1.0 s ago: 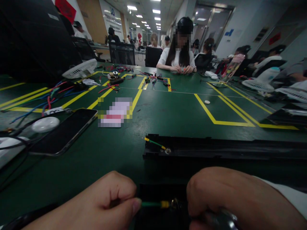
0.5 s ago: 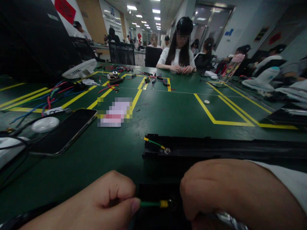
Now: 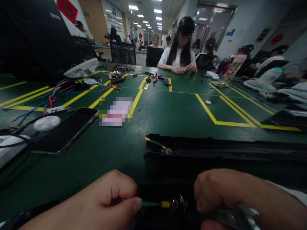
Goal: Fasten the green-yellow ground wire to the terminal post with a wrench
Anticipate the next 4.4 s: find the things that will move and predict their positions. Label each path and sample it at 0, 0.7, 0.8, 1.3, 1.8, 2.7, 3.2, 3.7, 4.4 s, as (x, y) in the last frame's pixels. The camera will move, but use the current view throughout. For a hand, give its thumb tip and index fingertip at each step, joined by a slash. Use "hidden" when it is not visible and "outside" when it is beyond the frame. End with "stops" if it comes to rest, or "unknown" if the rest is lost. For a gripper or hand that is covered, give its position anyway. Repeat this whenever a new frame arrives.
silver metal wrench: (230, 217) (224, 221) (227, 220) (230, 218) (223, 221) (231, 219) (222, 221) (231, 205) hidden
right hand: (195, 218)/(205, 211) (183, 214)/(192, 219) (178, 211)/(187, 210) (194, 219)/(206, 219) (189, 214)/(201, 226) (192, 221)/(206, 225) (180, 215)/(193, 222) (194, 211)/(203, 214) unknown

